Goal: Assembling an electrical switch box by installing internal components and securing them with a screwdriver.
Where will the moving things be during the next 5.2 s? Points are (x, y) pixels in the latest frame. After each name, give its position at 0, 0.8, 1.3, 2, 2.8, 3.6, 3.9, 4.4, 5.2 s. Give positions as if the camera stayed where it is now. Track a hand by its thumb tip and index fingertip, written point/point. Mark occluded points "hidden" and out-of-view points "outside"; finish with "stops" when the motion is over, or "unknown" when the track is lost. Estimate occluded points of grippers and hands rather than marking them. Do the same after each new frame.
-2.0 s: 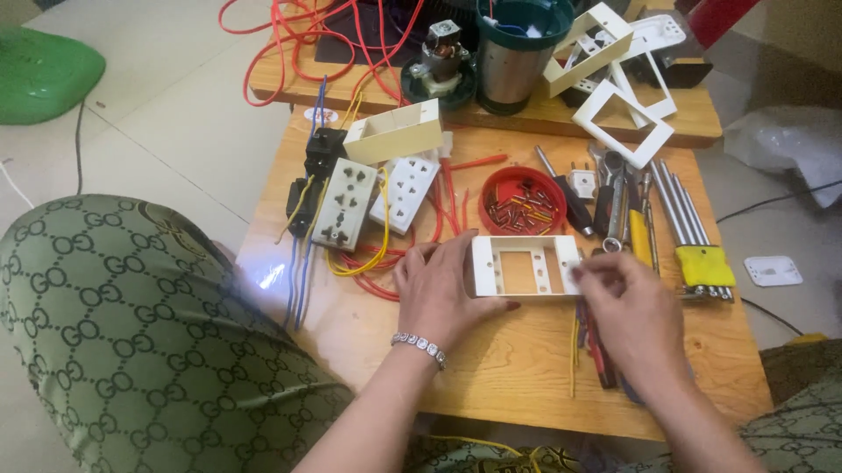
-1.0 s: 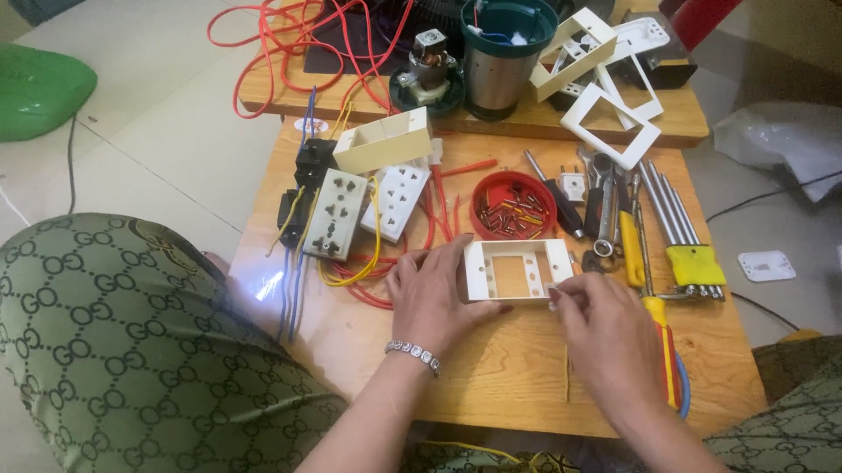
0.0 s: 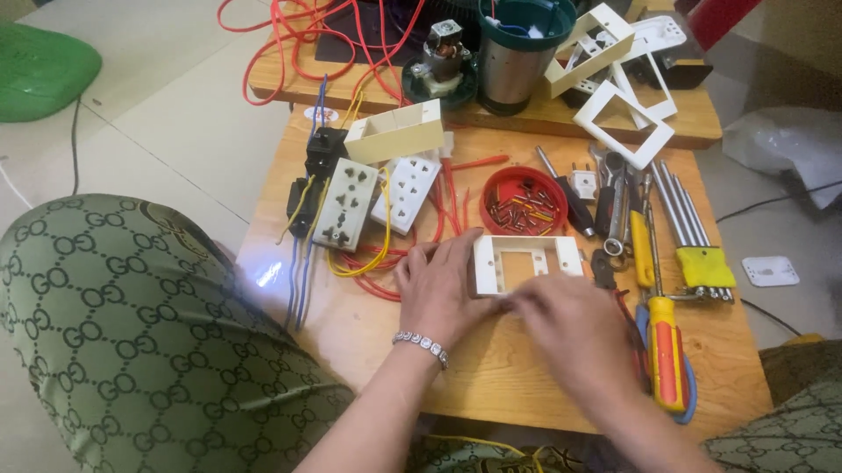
cream plastic switch box: (528, 264) (526, 267) (523, 267) (524, 269) (508, 271) (529, 259) (530, 272) (545, 264) (542, 261)
small white cleaning wad: (518, 280) (565, 248) (554, 238) (528, 237) (499, 236) (477, 277) (545, 280) (603, 251) hidden
left hand: (499, 304)/(477, 231) (499, 306)/(474, 231) (499, 306)/(474, 234) (496, 307)/(474, 235) (503, 310)/(477, 235) (496, 303)/(477, 236) (499, 316)/(476, 231) (535, 331)/(519, 242) (501, 296)/(495, 233)
right hand: (522, 304)/(515, 300) (571, 258)/(575, 253) (565, 242)/(567, 239) (566, 236)/(567, 236) (509, 240)/(506, 231) (487, 283)/(483, 276) (556, 286)/(547, 284) (614, 255)/(617, 246) (581, 246)/(592, 251)

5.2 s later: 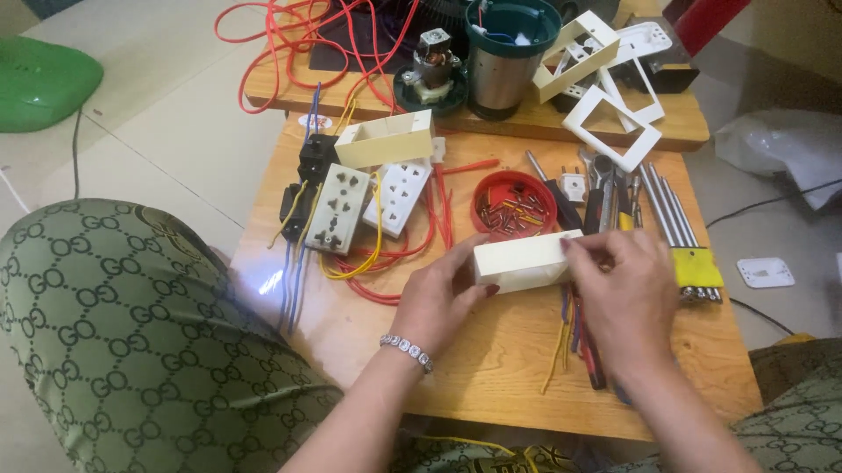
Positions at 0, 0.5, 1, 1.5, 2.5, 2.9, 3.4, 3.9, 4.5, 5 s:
cream plastic switch box: (529, 261) (522, 264) (518, 235) (527, 265) (525, 256) (510, 262) (516, 265) (522, 262) (530, 264) (543, 259)
small white cleaning wad: hidden hidden (554, 280) (569, 232) (467, 251) (474, 248) (531, 236) (559, 233) (579, 234) (594, 241)
left hand: (490, 296)/(483, 235) (486, 294)/(481, 251) (481, 270)/(459, 224) (479, 291)/(479, 247) (482, 293)/(478, 254) (482, 293)/(476, 255) (479, 297)/(472, 256) (487, 291)/(474, 257) (487, 295)/(476, 258) (529, 278)/(509, 213)
right hand: (567, 246)/(578, 251) (541, 244)/(547, 248) (566, 274)/(570, 279) (580, 233)/(574, 227) (475, 263)/(470, 254) (486, 255)/(480, 248) (543, 241)/(546, 239) (565, 237)/(574, 242) (585, 233)/(594, 241) (602, 248)/(602, 239)

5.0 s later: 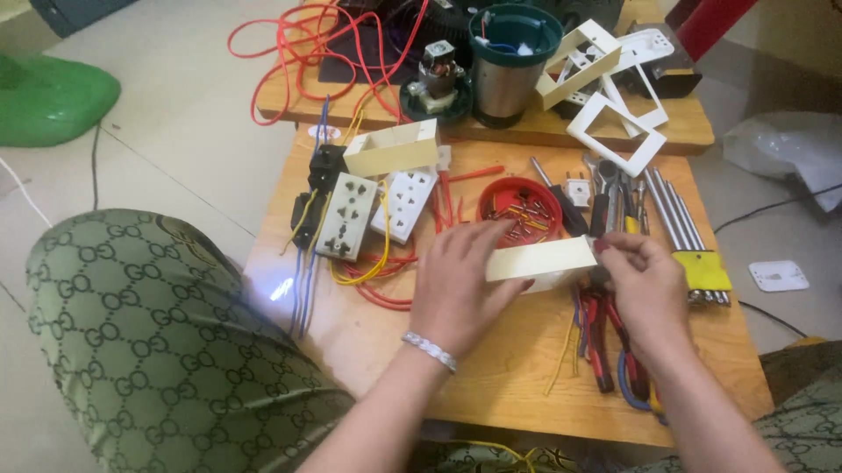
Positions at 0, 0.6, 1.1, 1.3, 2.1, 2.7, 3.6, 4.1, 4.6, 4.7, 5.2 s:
cream plastic switch box: (542, 263) (554, 263) (556, 249) (548, 254) (527, 246) (528, 248) (509, 250) (512, 239) (512, 265) (512, 268) (510, 275)
small white cleaning wad: (593, 244) (596, 238) (598, 230) (575, 235) (553, 211) (538, 215) (516, 221) (479, 236) (542, 216) (516, 230) (484, 248)
left hand: (529, 281)/(508, 218) (568, 282)/(563, 238) (546, 278)/(525, 229) (539, 279)/(521, 225) (515, 271)/(510, 215) (513, 271)/(504, 221) (509, 265)/(490, 222) (492, 263)/(482, 216) (497, 266)/(488, 215) (508, 270)/(495, 219) (502, 277)/(488, 232)
right hand: (601, 251)/(601, 242) (601, 250)/(595, 231) (604, 232)/(605, 225) (581, 228)/(588, 224) (560, 222)/(568, 209) (565, 222)/(567, 219) (528, 223)/(532, 223) (494, 247)/(494, 241) (552, 224)/(550, 226) (529, 243)/(524, 231) (494, 264)/(489, 257)

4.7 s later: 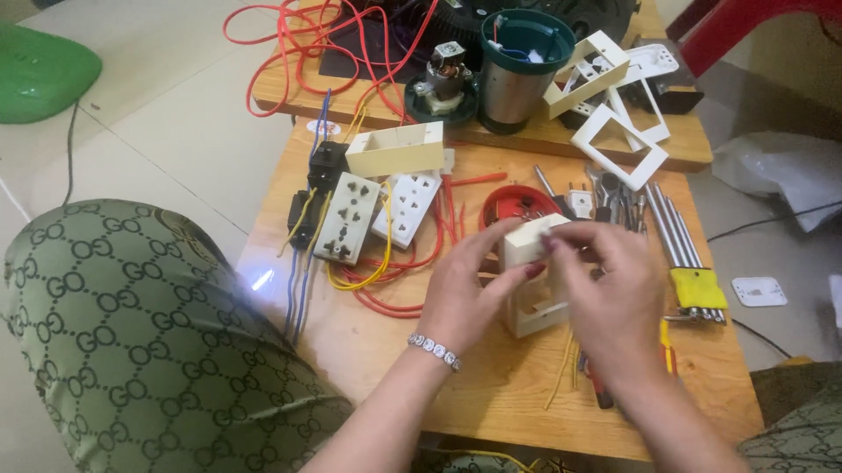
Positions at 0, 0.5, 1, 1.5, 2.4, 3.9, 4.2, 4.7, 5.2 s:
cream plastic switch box: (535, 273) (529, 279) (529, 283) (538, 289) (534, 290) (537, 295) (536, 293) (522, 259) (520, 253)
small white cleaning wad: (543, 235) (505, 251) (526, 237) (545, 224) (538, 244) (539, 228) (540, 229) (534, 222) (551, 232)
left hand: (532, 276)/(520, 222) (522, 281)/(508, 234) (527, 289)/(505, 234) (532, 291)/(506, 237) (529, 290)/(504, 236) (534, 294)/(508, 241) (532, 293)/(505, 240) (526, 263)/(502, 222) (524, 269)/(506, 216)
right hand: (557, 249)/(551, 237) (514, 267)/(511, 260) (524, 251)/(523, 249) (553, 238)/(553, 232) (545, 253)/(543, 246) (545, 239)/(546, 236) (550, 238)/(548, 235) (539, 236)/(533, 216) (562, 253)/(559, 244)

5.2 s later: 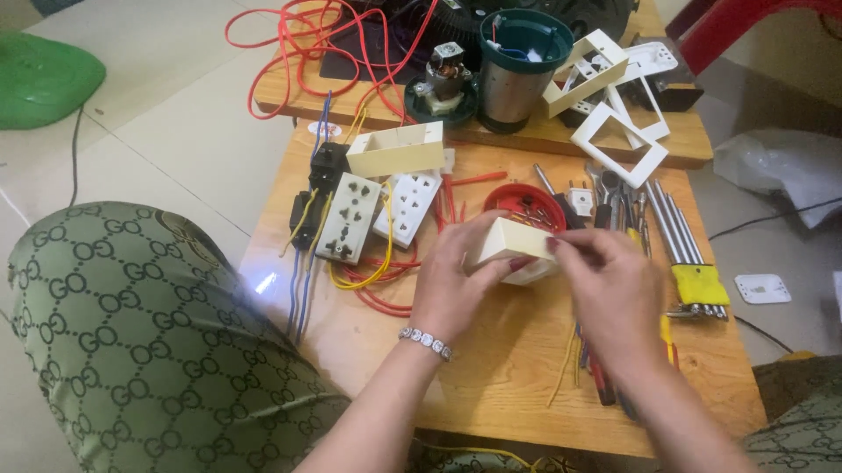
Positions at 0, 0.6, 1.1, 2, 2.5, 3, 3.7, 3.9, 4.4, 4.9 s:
small white cleaning wad: (547, 230) (566, 241) (542, 233) (517, 227) (504, 223) (545, 226) (590, 238) (584, 249) (574, 255) (530, 257)
right hand: (559, 251)/(556, 242) (579, 258)/(577, 244) (547, 258)/(538, 225) (521, 256)/(516, 244) (518, 230)/(518, 220) (552, 235)/(557, 229) (606, 238)/(607, 238) (593, 254)/(595, 254) (581, 260)/(580, 256) (540, 258)/(535, 252)

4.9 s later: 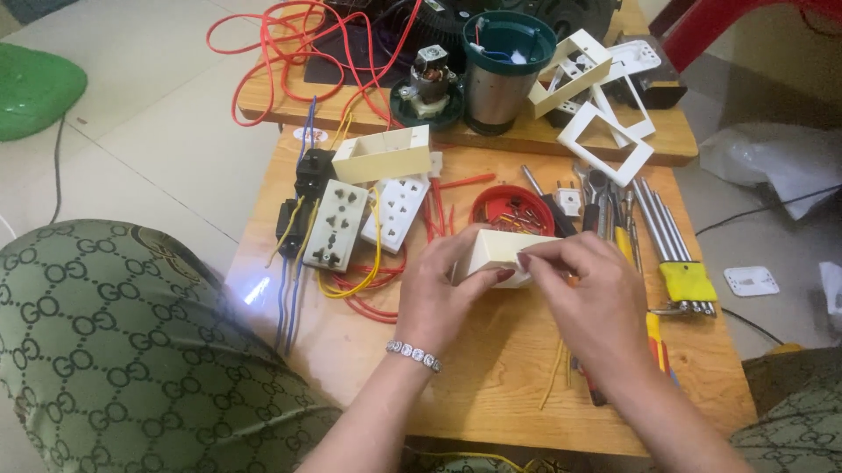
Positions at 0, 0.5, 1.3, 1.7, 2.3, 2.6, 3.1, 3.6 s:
small white cleaning wad: (520, 264) (533, 253) (552, 236) (535, 244) (506, 259) (504, 264) (524, 259) (528, 261)
right hand: (530, 266)/(525, 260) (551, 261)/(550, 257) (561, 246)/(563, 240) (519, 246)/(512, 236) (519, 261)/(511, 251) (517, 268)/(508, 260) (535, 262)/(532, 254) (540, 255)/(536, 255)

